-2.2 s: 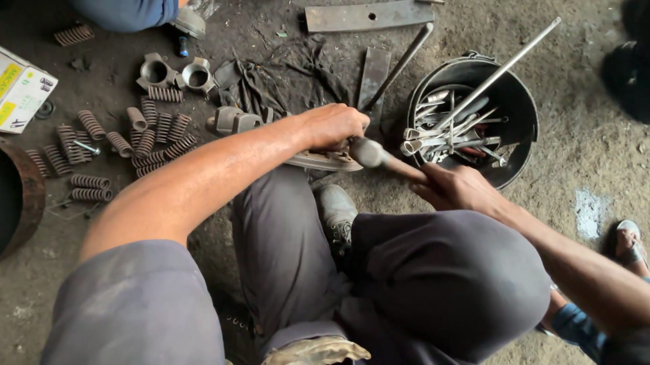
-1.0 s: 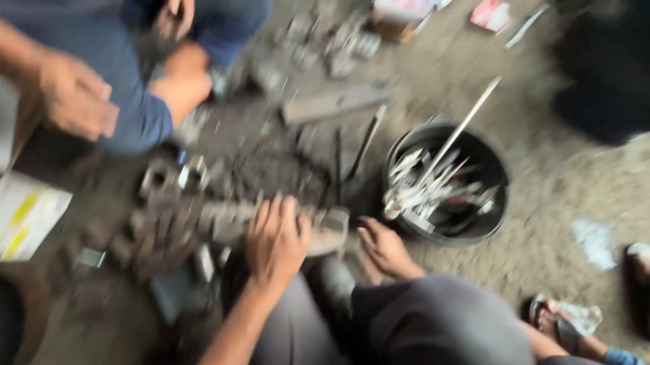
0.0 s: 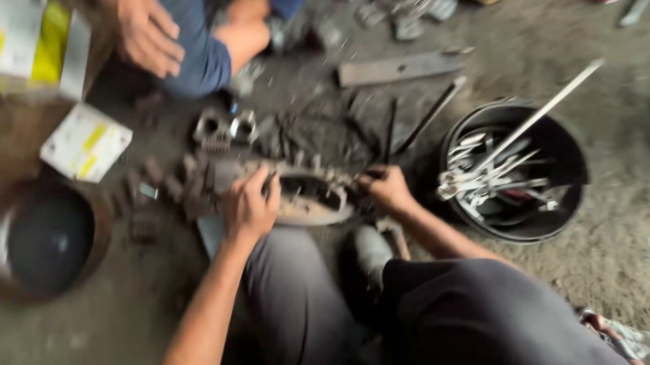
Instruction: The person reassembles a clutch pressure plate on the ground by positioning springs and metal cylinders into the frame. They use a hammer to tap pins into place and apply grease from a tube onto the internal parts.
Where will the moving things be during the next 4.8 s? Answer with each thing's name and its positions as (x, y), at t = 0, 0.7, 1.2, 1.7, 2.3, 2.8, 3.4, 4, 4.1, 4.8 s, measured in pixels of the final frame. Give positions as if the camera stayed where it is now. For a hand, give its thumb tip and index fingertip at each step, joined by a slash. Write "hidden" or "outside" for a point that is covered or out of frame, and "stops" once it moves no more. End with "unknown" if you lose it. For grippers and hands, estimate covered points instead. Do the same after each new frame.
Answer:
ring-shaped clutch pressure plate: (282, 193) (282, 197) (282, 195) (276, 190) (279, 195) (279, 196) (283, 188) (270, 191) (270, 189) (333, 200)
long steel punch pin: (272, 175) (262, 185) (297, 182) (313, 190) (283, 184) (293, 184) (306, 181) (310, 232) (298, 223) (248, 208)
short steel pin: hidden hidden hidden hidden hidden (338, 167) (359, 140) (305, 166) (299, 166) (321, 163)
left hand: (274, 178)/(269, 171) (268, 185)/(259, 188) (298, 183)/(297, 183) (314, 197)/(304, 192) (263, 190)/(254, 193) (276, 192)/(267, 197) (315, 182)/(309, 170) (321, 225)/(326, 220) (311, 216)/(313, 208) (264, 203)/(269, 190)
right hand: (360, 176)/(362, 179) (340, 181)/(340, 190) (354, 175)/(343, 188) (334, 200)/(318, 179) (336, 193)/(325, 176) (337, 170)/(340, 160) (356, 156)/(353, 158) (305, 171)/(300, 170) (301, 172)/(297, 177) (318, 169)/(320, 174)

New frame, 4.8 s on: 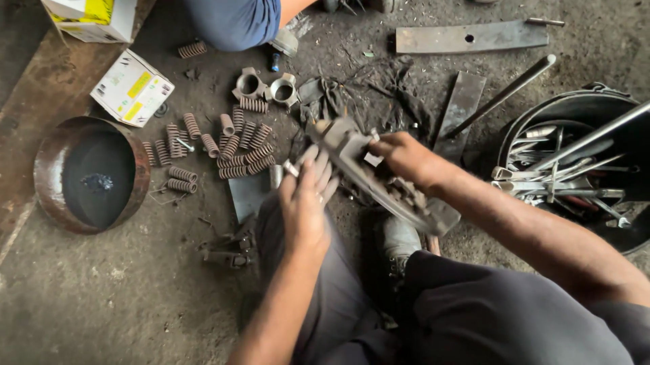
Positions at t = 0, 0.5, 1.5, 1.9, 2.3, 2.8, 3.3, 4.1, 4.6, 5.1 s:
ring-shaped clutch pressure plate: (378, 177) (381, 147) (342, 155) (358, 178) (347, 185) (330, 191) (332, 190) (342, 193) (359, 181) (362, 174)
long steel punch pin: (290, 168) (293, 143) (298, 101) (325, 144) (304, 143) (273, 101) (280, 100) (301, 88) (335, 62) (341, 53)
short steel pin: (374, 135) (410, 106) (359, 143) (362, 188) (352, 190) (345, 194) (362, 120) hidden hidden hidden
left hand: (306, 166)/(314, 154) (366, 161)/(379, 161) (319, 109)/(334, 112) (333, 156)/(333, 137) (310, 154)/(310, 133) (283, 105)/(292, 108) (288, 105)/(299, 105) (309, 95)/(320, 100) (340, 71)/(343, 82) (343, 61)/(339, 57)
right hand: (369, 141)/(370, 147) (408, 114)/(393, 118) (358, 148)/(343, 151) (364, 193)/(353, 191) (352, 200)/(349, 207) (344, 204)/(350, 208) (351, 131)/(353, 130) (341, 123)/(337, 109) (353, 102)/(348, 96) (363, 114)/(365, 76)

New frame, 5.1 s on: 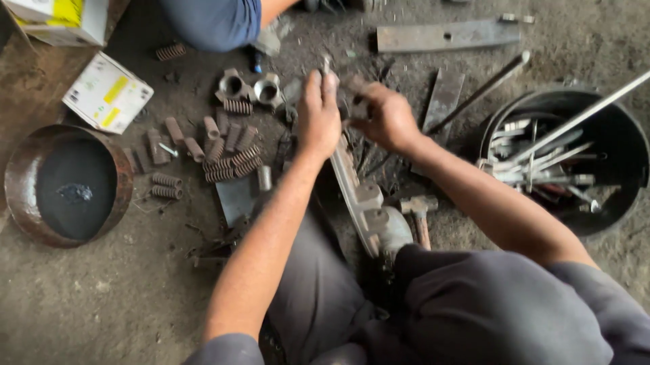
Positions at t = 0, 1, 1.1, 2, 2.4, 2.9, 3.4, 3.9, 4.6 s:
wooden-handled hammer: (420, 217) (416, 180) (402, 150) (367, 86) (366, 99) (416, 113) (406, 146) (374, 174) (364, 179)
ring-shaped clutch pressure plate: (352, 182) (351, 186) (350, 184) (357, 187) (356, 188) (375, 210) (383, 204) (337, 206) (333, 205)
long steel punch pin: (326, 66) (304, 77) (304, 76) (308, 72) (315, 73) (373, 82) (368, 86) (287, 130) (309, 125)
left hand: (329, 74)/(323, 70) (313, 84)/(307, 82) (314, 89)/(314, 88) (319, 82)/(321, 88) (327, 82)/(326, 87) (385, 96)/(374, 90) (381, 99)/(372, 99) (301, 142)/(296, 140) (325, 134)/(323, 125)
right hand: (350, 123)/(351, 88) (416, 211)/(420, 199) (405, 180)/(407, 172) (379, 133)/(377, 113) (384, 140)/(385, 115) (419, 149)/(415, 133) (398, 180)/(396, 181) (364, 218)/(369, 203) (360, 223)/(366, 210)

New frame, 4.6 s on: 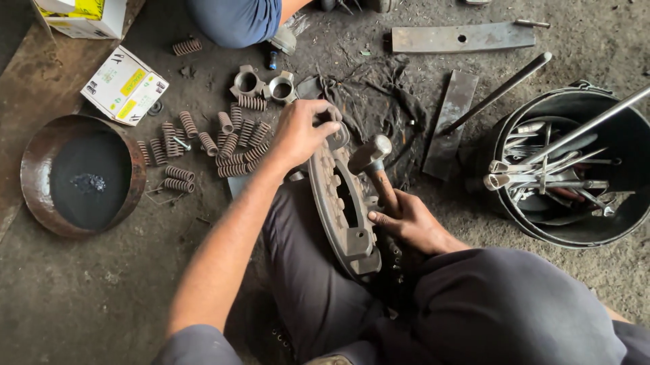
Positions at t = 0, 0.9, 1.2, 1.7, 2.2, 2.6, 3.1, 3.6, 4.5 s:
wooden-handled hammer: (377, 172) (380, 169) (390, 163) (394, 162) (399, 147) (387, 149) (376, 151) (397, 147) (378, 152)
long steel punch pin: (323, 117) (327, 125) (333, 130) (332, 132) (334, 131) (334, 137) (330, 132) stops
left hand: (339, 126)/(337, 117) (339, 139)/(343, 128) (334, 137)/(345, 131) (333, 141)/(347, 135) (333, 141)/(344, 137) (335, 144)/(346, 140) (333, 142)/(341, 135) (338, 139)/(343, 132) (337, 146)/(349, 136)
right hand: (370, 216)/(374, 205) (372, 212)/(379, 202) (388, 200)/(392, 200) (405, 196)/(417, 196) (405, 187)/(410, 190) (401, 188)/(412, 184) (391, 186)/(401, 182) (406, 184)/(417, 187) (392, 186)/(404, 185)

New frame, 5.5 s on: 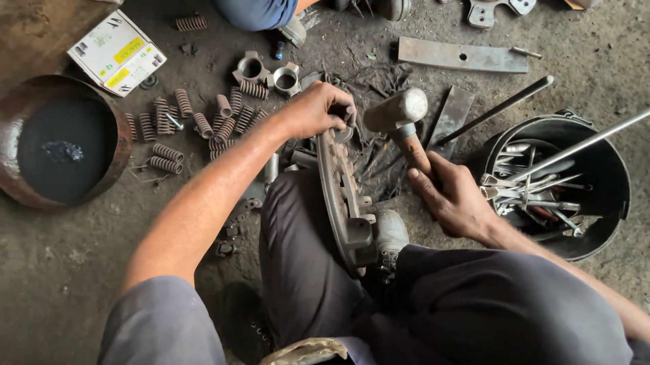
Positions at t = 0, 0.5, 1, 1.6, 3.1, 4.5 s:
wooden-handled hammer: (408, 137) (398, 142) (401, 152) (414, 139) (411, 198) (475, 230)
ring-shaped clutch pressure plate: (343, 193) (343, 192) (344, 195) (343, 192) (338, 186) (347, 163)
long steel punch pin: (343, 114) (341, 120) (341, 122) (341, 116) (328, 109) (365, 77)
left hand: (346, 128)/(352, 120) (343, 135)/(356, 129) (336, 128)/(352, 128) (343, 132)/(354, 123) (334, 112)/(329, 103) (370, 186)/(346, 159)
right hand: (412, 174)/(414, 176) (405, 176)/(412, 180) (399, 173)/(409, 168) (414, 172)/(414, 173) (380, 164)/(378, 134) (355, 99)/(357, 85)

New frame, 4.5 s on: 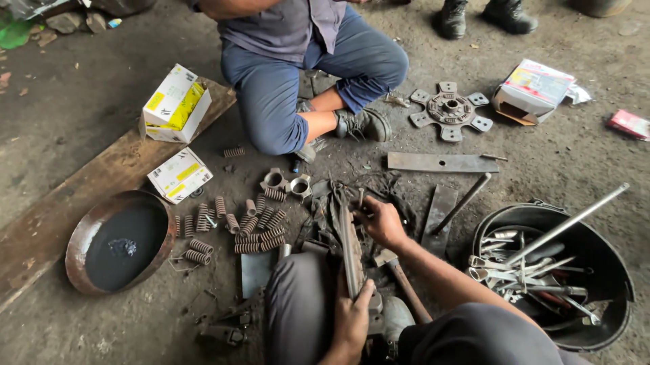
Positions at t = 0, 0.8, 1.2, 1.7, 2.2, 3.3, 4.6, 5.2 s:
ring-shaped clutch pressure plate: (351, 264) (353, 264) (353, 261) (354, 269) (360, 277) (359, 273) (363, 271) (359, 266)
long steel punch pin: (361, 198) (359, 197) (361, 203) (353, 211) (351, 210) (352, 205) (356, 201) (356, 201)
left hand: (370, 281)/(350, 261) (366, 280)/(365, 271) (362, 275)/(343, 244) (364, 213)/(359, 200) (359, 214)/(358, 205) (360, 208)/(356, 202) (361, 210)/(368, 206) (360, 212)/(368, 207)

